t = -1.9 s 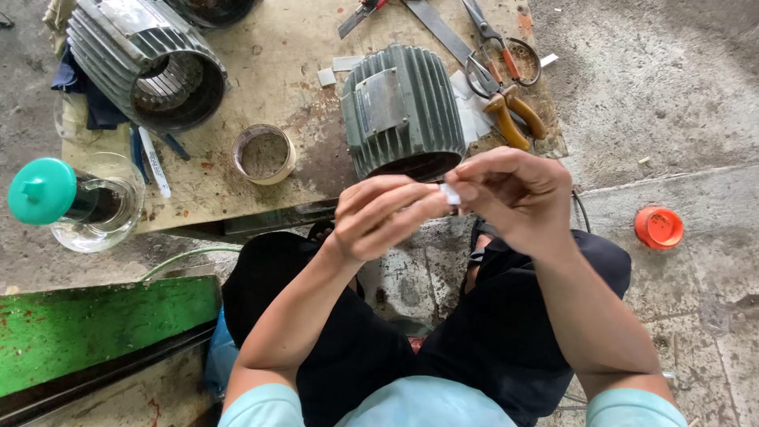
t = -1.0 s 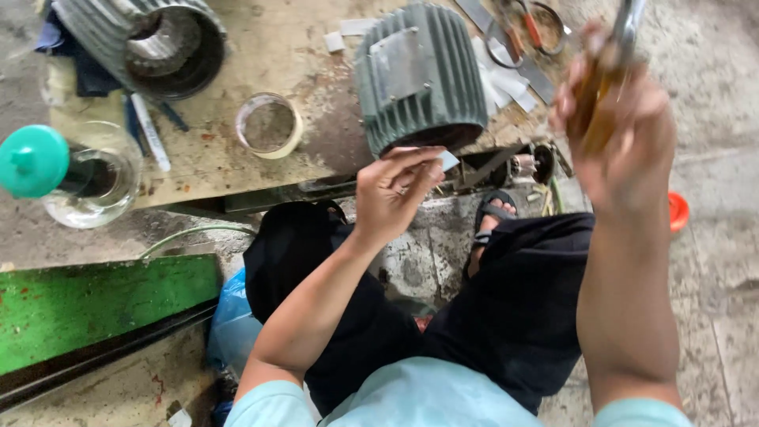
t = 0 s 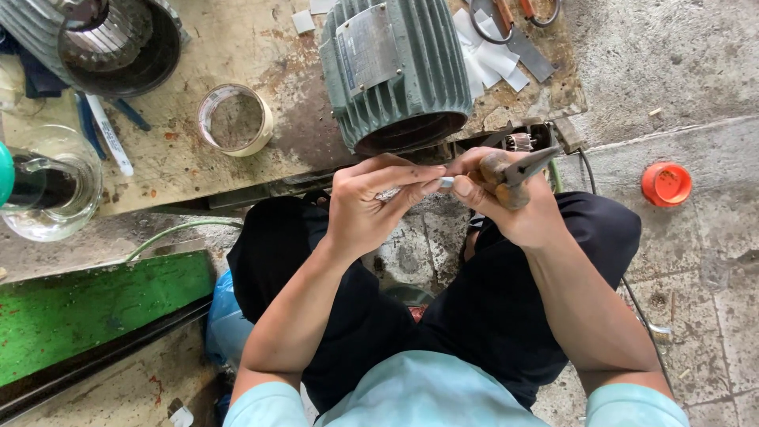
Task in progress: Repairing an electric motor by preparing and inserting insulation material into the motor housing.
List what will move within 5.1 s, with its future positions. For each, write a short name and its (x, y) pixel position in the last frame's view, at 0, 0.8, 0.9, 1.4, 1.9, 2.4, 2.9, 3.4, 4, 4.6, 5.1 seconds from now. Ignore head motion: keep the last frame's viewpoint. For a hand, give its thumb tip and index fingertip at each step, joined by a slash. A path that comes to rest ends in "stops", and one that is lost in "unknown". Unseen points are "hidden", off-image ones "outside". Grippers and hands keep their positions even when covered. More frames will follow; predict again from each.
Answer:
yellow-handled long-nose pliers: (512, 177) (507, 201) (500, 205) (512, 203) (508, 193) (491, 197) (501, 181) (458, 192) (489, 176) (517, 145) (502, 173)
small white insulation paper piece: (446, 183) (452, 174) (453, 174) (454, 177) (452, 173) (445, 172) (433, 169) (428, 170) (430, 166) (442, 166) (434, 173)
left hand: (432, 181)/(439, 172) (443, 189)/(452, 178) (443, 191)/(451, 176) (438, 186)/(453, 179) (446, 180)/(450, 167) (441, 170)/(445, 168) (428, 176)/(427, 160) (422, 177)/(418, 158) (429, 176)/(425, 153) (445, 188)/(428, 147) (434, 185)/(432, 162)
right hand: (454, 185)/(453, 182) (454, 168)/(458, 173) (456, 164)/(458, 170) (455, 177)/(461, 184) (454, 164)/(458, 167) (451, 167)/(454, 172) (466, 199)/(463, 175) (446, 217)/(428, 169) (453, 187)/(446, 156) (463, 166)/(462, 163) (450, 180)/(461, 172)

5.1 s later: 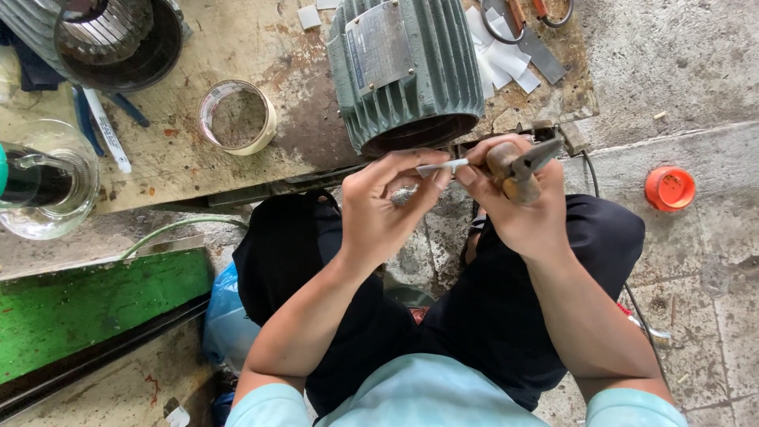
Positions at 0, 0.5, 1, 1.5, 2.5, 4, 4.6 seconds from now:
yellow-handled long-nose pliers: (517, 168) (509, 177) (488, 188) (481, 196) (498, 176) (569, 53) (552, 62)
small white insulation paper piece: (445, 166) (450, 176) (451, 167) (449, 164) (443, 156) (439, 140) (453, 191)
left hand: (444, 178)/(444, 154) (438, 177)/(444, 162) (441, 180)/(447, 165) (452, 170)/(447, 156) (435, 164)/(438, 147) (430, 164)/(420, 112) (449, 179)/(449, 137)
right hand: (460, 174)/(472, 165) (456, 184)/(470, 189) (455, 165)/(455, 163) (455, 168)/(458, 179) (456, 183)/(455, 162) (554, 82)/(613, 34) (459, 186)/(451, 175)

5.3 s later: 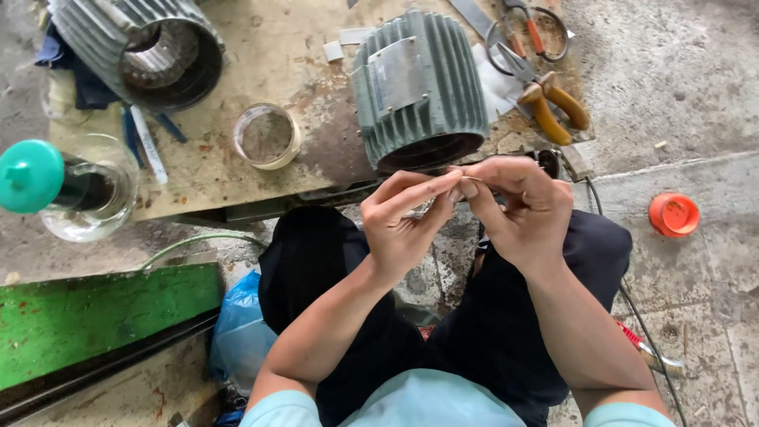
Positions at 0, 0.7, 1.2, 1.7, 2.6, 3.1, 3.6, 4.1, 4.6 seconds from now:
small white insulation paper piece: (460, 184) (428, 170) (460, 173) (456, 186) (431, 177) (436, 199) (430, 173) hidden hidden
green finned motor housing with nameplate: (419, 93) (419, 93) (419, 93) (419, 93) (419, 93) (419, 93) (419, 93) (438, 84) (441, 95)
left hand: (458, 189)/(458, 177) (427, 175)/(427, 151) (451, 190)/(447, 169) (456, 193)/(451, 181) (432, 186)/(429, 163) (437, 210)/(432, 194) (395, 142)/(348, 75) (453, 136)/(419, 22) (460, 132)/(471, 33)
right hand: (464, 182)/(473, 173) (450, 183)/(449, 159) (457, 174)/(464, 154) (458, 184)/(461, 177) (440, 188)/(437, 175) (436, 210)/(438, 186) (435, 184)/(436, 164) (428, 153)/(434, 148) (416, 156)/(434, 149)

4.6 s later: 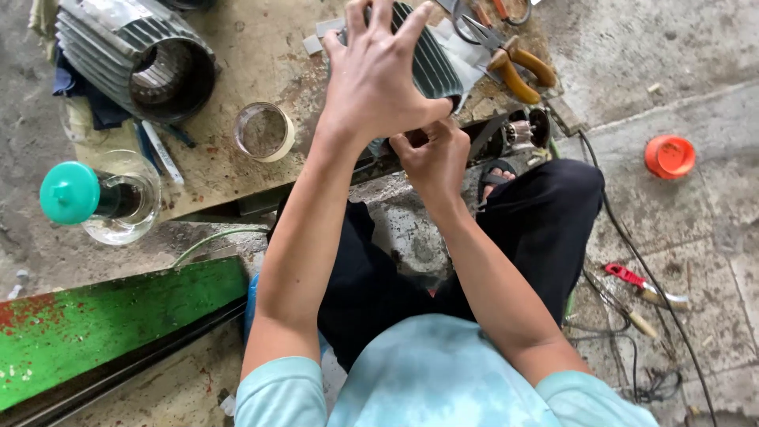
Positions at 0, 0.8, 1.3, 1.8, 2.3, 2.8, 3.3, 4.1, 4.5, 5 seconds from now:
yellow-handled long-nose pliers: (508, 58) (508, 58) (508, 58) (508, 58) (508, 58) (508, 58) (508, 58) (508, 58) (497, 67) (513, 127)
small white insulation paper piece: hidden hidden hidden hidden hidden hidden hidden (453, 164) (426, 173) (426, 179)
green finned motor housing with nameplate: (401, 69) (395, 65) (399, 67) (394, 72) (396, 74) (400, 77) (385, 93) stops
left hand: (433, 103)/outside (435, 99)/(421, 7) (442, 113)/(422, 11) (437, 115)/(416, 17) (435, 122)/(418, 22) (428, 122)/(425, 29) (439, 122)/(425, 32) (446, 167)/(436, 136) (421, 174)/(421, 163) (426, 184)/(422, 170)
right hand: (394, 134)/(411, 123) (385, 127)/(404, 131) (390, 133)/(410, 122) (388, 155)/(399, 147) (391, 152)/(411, 150) (406, 140)/(412, 134) (471, 75)/(481, 87) (457, 162)/(472, 151) (484, 75)/(514, 44) (478, 156)/(479, 149)

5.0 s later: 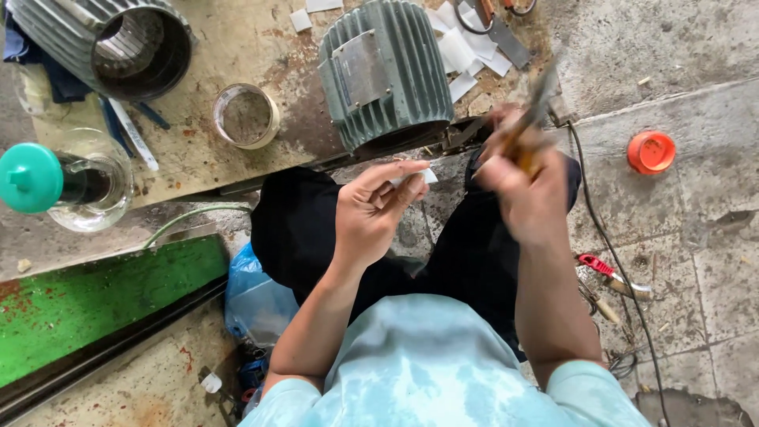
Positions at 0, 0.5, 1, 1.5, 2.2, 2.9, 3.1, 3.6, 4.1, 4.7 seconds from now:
yellow-handled long-nose pliers: (524, 128) (498, 186) (494, 198) (488, 195) (455, 215) (451, 205) (449, 206) (445, 200) (472, 187) (490, 185)
small white insulation paper piece: (426, 177) (446, 195) (443, 185) (437, 185) (427, 187) (429, 181) (427, 180) (425, 179) (431, 185) (440, 195)
left hand: (425, 182)/(422, 166) (439, 196)/(440, 183) (440, 193)/(439, 181) (431, 192)/(430, 174) (424, 181)/(428, 187) (423, 186)/(418, 169) (425, 183)/(419, 167) (422, 182)/(418, 164) (429, 185)/(416, 169) (430, 199)/(432, 185)
right hand: (482, 154)/(482, 144) (448, 198)/(445, 189) (441, 191)/(446, 189) (437, 187)/(440, 185) (425, 186)/(431, 190) (429, 228)/(425, 185) (429, 230)/(422, 188) (420, 215)/(416, 185) (429, 194)/(438, 184) (446, 194)/(444, 190)

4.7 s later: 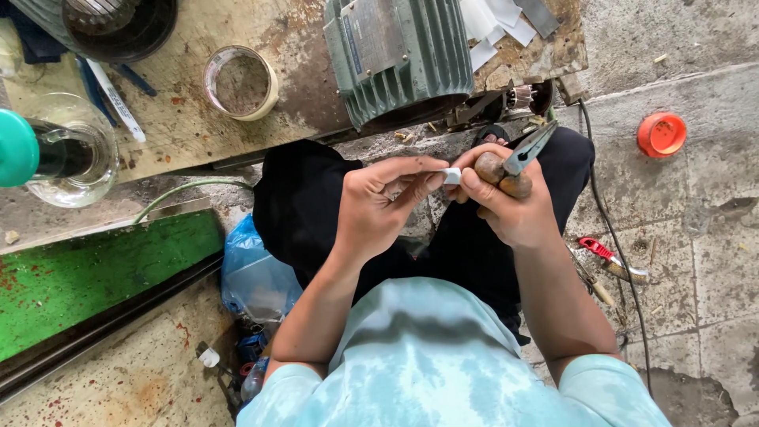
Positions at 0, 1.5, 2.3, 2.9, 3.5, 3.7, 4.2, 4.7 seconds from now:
yellow-handled long-nose pliers: (510, 168) (491, 195) (466, 183) (538, 85) (532, 15) stops
small white insulation paper piece: (451, 176) (446, 167) (441, 162) (421, 138) (453, 189) (459, 168) (455, 169) (434, 152)
left hand: (440, 179)/(443, 165) (443, 155)/(448, 164) (437, 161)/(434, 142) (414, 156)/(410, 125) (442, 187)/(436, 135) (457, 176)/(456, 156) (448, 176)/(451, 164) (430, 160)/(422, 137)
right hand: (457, 175)/(454, 170) (446, 170)/(452, 170) (438, 208)/(430, 183) (518, 115)/(561, 67) (457, 176)/(458, 177) (469, 164)/(474, 154) (454, 163)/(462, 158) (444, 172)/(453, 149)

